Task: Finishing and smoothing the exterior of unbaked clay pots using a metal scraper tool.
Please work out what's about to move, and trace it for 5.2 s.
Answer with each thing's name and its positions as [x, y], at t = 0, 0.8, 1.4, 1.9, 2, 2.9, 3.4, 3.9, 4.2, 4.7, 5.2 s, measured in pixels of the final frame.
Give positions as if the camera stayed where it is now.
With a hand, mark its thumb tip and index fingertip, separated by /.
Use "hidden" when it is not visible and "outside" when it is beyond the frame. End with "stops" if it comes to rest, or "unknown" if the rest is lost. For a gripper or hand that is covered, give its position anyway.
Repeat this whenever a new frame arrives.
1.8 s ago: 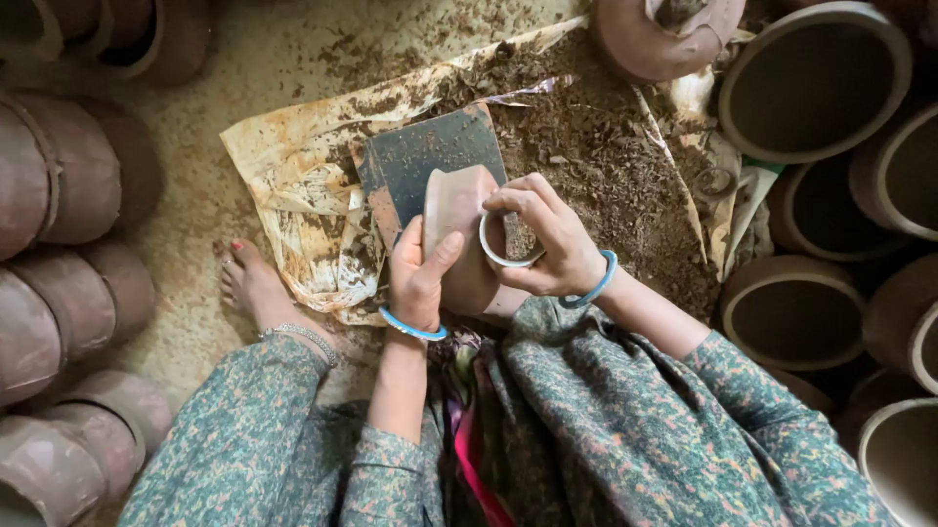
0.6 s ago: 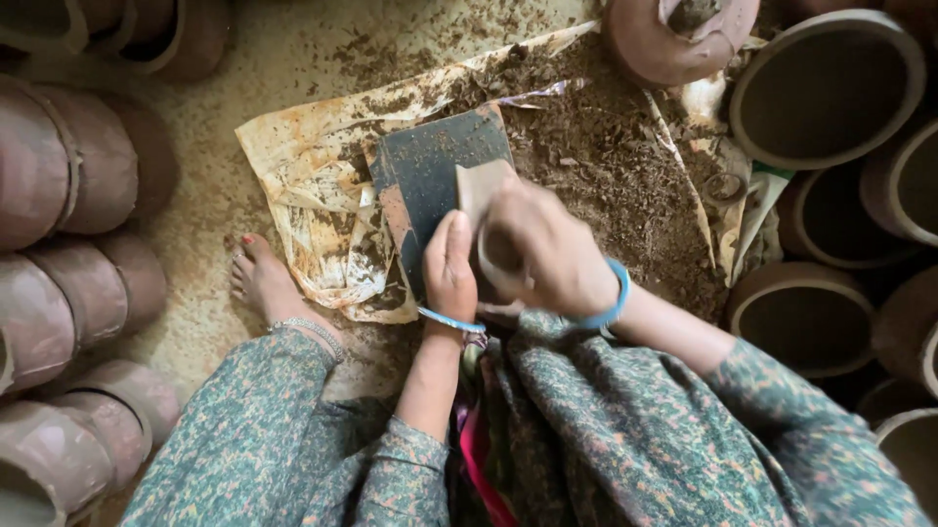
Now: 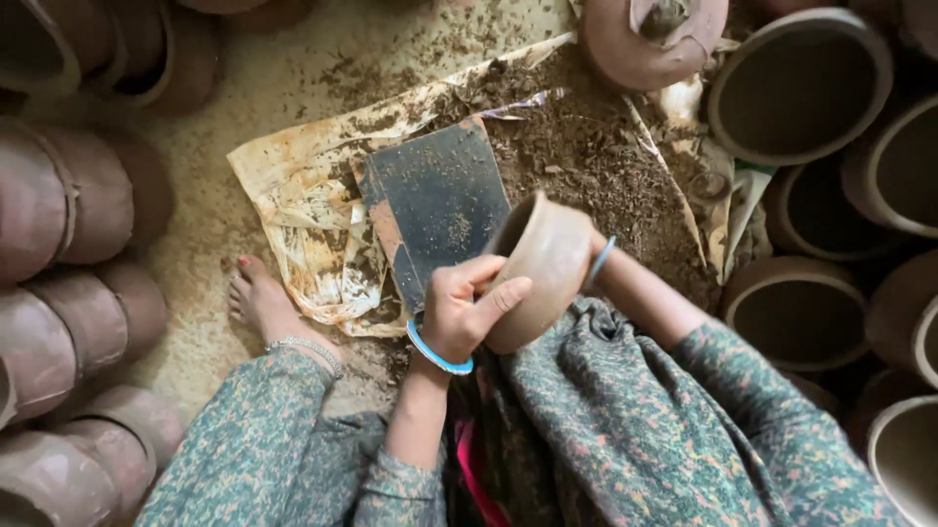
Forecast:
smoothed unbaked clay pot: [536, 272] [462, 216] [480, 227] [434, 218] [439, 219] [439, 227] [433, 227] [436, 239] [433, 230] [435, 237] [442, 238]
metal ring scraper: hidden hidden hidden [515, 229] [514, 186] [524, 222] [498, 248] [448, 216] [481, 207] [510, 265] [477, 212]
left hand: [524, 285]/[515, 288] [395, 217]/[417, 202] [437, 240]/[440, 269] [395, 219]/[390, 187] [413, 227]/[398, 191] [400, 224]/[394, 198] [388, 226]/[386, 199] [401, 232]/[401, 195] [393, 236]/[394, 202] [381, 241]/[386, 204] [397, 243]/[397, 206]
right hand: [528, 195]/[514, 198] [480, 283]/[483, 257] [524, 145]/[512, 155] [498, 257]/[506, 192] [498, 208]/[510, 161] [510, 250]/[516, 194] [493, 283]/[489, 215] [445, 254]/[413, 194] [480, 234]/[465, 175] [506, 294]/[498, 240] [477, 242]/[455, 184]

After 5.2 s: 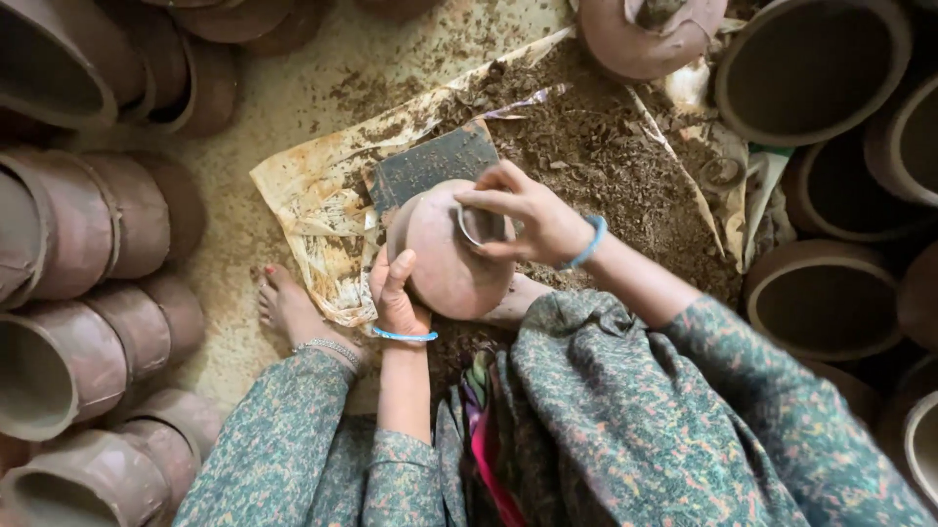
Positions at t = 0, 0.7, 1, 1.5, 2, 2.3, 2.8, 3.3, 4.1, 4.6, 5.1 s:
smoothed unbaked clay pot: [451, 249] [453, 249] [455, 244] [432, 208] [459, 230] [430, 231] [441, 243] [422, 222] [379, 222] [389, 212] [344, 196]
metal ring scraper: [482, 222] [494, 213] [511, 227] [498, 231] [504, 193] [501, 262] [452, 240] [495, 255] [472, 248] [474, 258] [570, 216]
left hand: [406, 257]/[408, 220] [404, 259]/[409, 224] [409, 249]/[412, 215] [472, 241]/[439, 231] [417, 239]/[426, 227] [364, 244]/[376, 217] [382, 246]/[396, 223] [368, 248]/[372, 221] [362, 253]/[343, 232] [417, 236]/[398, 223] [219, 265]/[238, 199]
right hand: [484, 252]/[458, 197] [489, 240]/[482, 175] [510, 253]/[502, 194] [504, 247]/[495, 203] [498, 173]/[504, 166] [494, 295]/[497, 232] [450, 280]/[420, 209] [483, 295]/[488, 224] [482, 228]/[464, 247] [489, 249]/[470, 243] [569, 249]/[594, 135]

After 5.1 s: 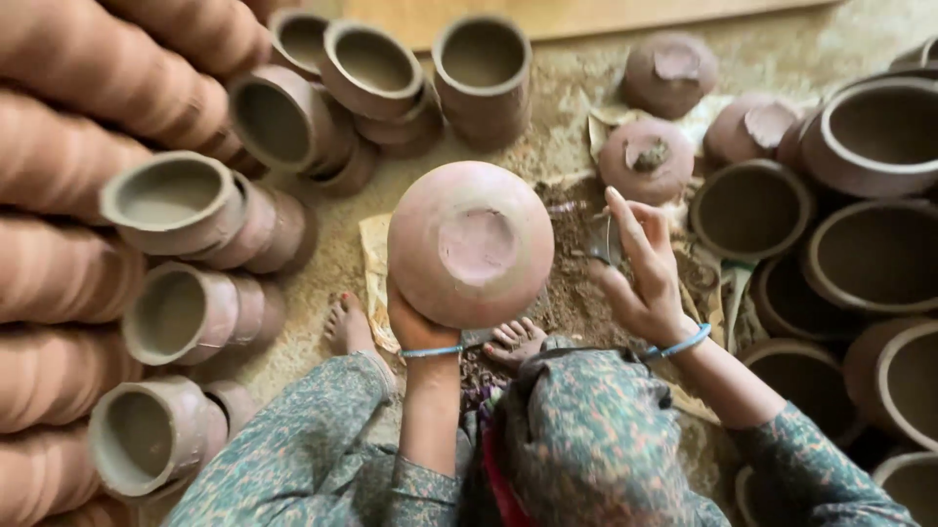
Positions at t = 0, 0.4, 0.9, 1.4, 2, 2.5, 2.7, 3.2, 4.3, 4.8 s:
smoothed unbaked clay pot: [471, 243] [485, 220] [434, 279] [471, 298] [488, 248] [409, 279] [426, 287] [458, 317] [407, 295] [366, 241]
metal ring scraper: [601, 239] [494, 283] [507, 244] [518, 212] [518, 296] [504, 174] [448, 203] [381, 297] [352, 257] [434, 178]
left hand: [392, 259]/[415, 230] [390, 253]/[425, 216] [343, 317]/[357, 290] [428, 267]/[440, 262] [395, 269]/[437, 242] [389, 355]/[312, 276] [399, 354]/[327, 276] [396, 349]/[362, 286] [354, 327]/[315, 259] [305, 294]/[270, 243]
right hand: [599, 267]/[614, 193] [506, 307]/[460, 314] [500, 184]/[484, 198] [497, 218]/[471, 215] [501, 328]/[483, 259] [525, 189]/[482, 130] [452, 236]/[433, 138] [413, 327]/[333, 298] [387, 281]/[297, 264] [454, 216]/[415, 154]

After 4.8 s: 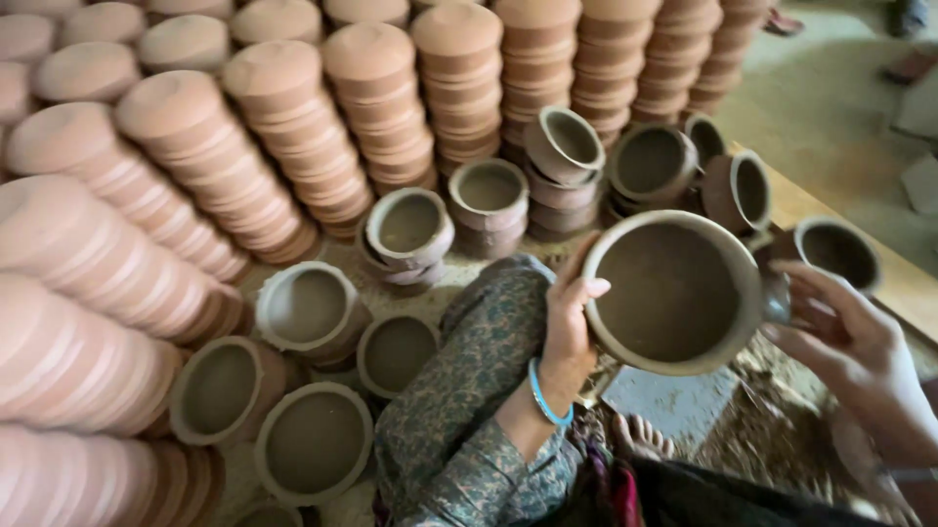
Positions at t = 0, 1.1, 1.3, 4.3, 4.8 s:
smoothed unbaked clay pot: [671, 293] [656, 321] [646, 281] hidden hidden
metal ring scraper: [775, 299] [758, 317] [741, 339] outside hidden
left hand: [597, 287]/[601, 238] [592, 313]/[607, 298] [619, 328]/[597, 292] unknown
right hand: [767, 337]/[773, 270] [736, 338]/[735, 285] [735, 375]/[722, 299] outside outside

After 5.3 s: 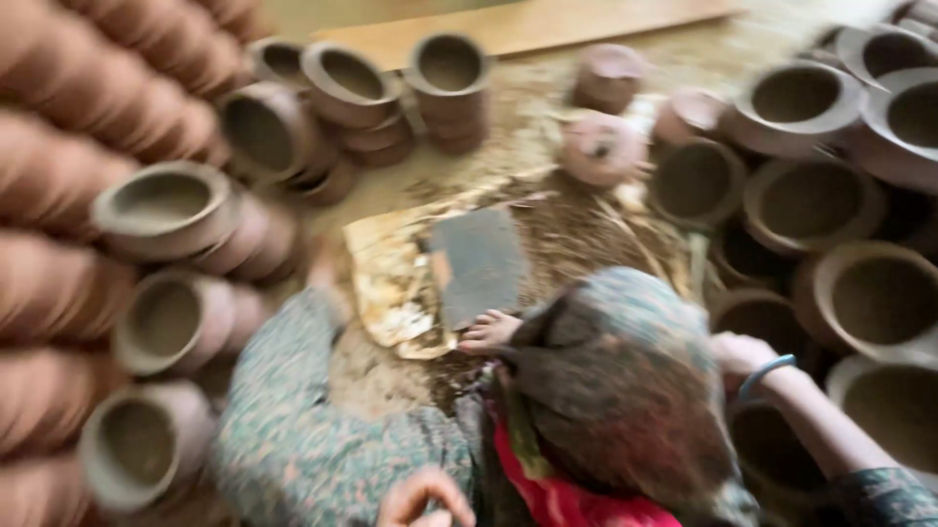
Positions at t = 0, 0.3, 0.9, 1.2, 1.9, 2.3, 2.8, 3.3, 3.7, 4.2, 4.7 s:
rough unbaked clay pot: [164, 211] [164, 211] [164, 211] [145, 211] [154, 226] [222, 175] [357, 332] [367, 292] [387, 288] [460, 248] [475, 264]
right hand: [694, 380]/[699, 365] [552, 285]/[543, 261] [463, 300]/[455, 291] [473, 359]/[457, 351] [475, 370]/[459, 357] [488, 324]/[481, 301] [447, 288]/[441, 272] [456, 344]/[445, 333] [477, 314]/[469, 280] [509, 367]/[494, 360] [573, 247]/[566, 230]

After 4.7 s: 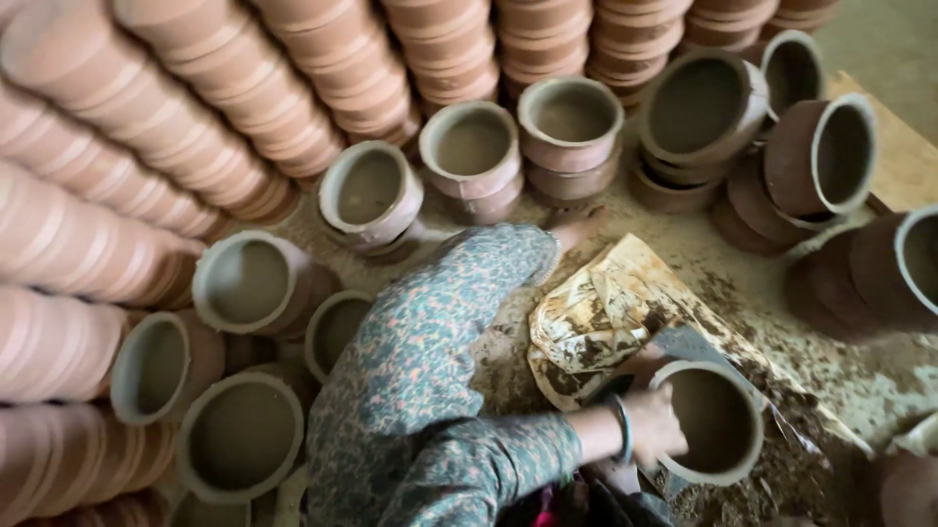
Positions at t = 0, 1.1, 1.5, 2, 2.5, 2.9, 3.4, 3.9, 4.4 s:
metal ring scraper: hidden [735, 397] [714, 501] [765, 428] [721, 510] [769, 498] [711, 381] [750, 439] [662, 368]
rough unbaked clay pot: [701, 419] [686, 420] [712, 412] [704, 427] [694, 431] [698, 432] [686, 434] [692, 431] [682, 431]
left hand: [652, 461]/[659, 450] [638, 456]/[632, 456] [680, 468]/[677, 469] [626, 440]/[634, 425] [665, 479]/[658, 479] [647, 499]/[657, 465] [626, 468]/[627, 458] [642, 462]/[638, 463] [634, 473]/[632, 465]
right hand: [786, 518]/[803, 499] [713, 419]/[723, 377] [699, 501]/[744, 487] [748, 434]/[775, 401] [697, 507]/[744, 493] [744, 497]/[786, 481] [700, 402]/[697, 371] [751, 448]/[755, 417] [659, 383]/[649, 357]

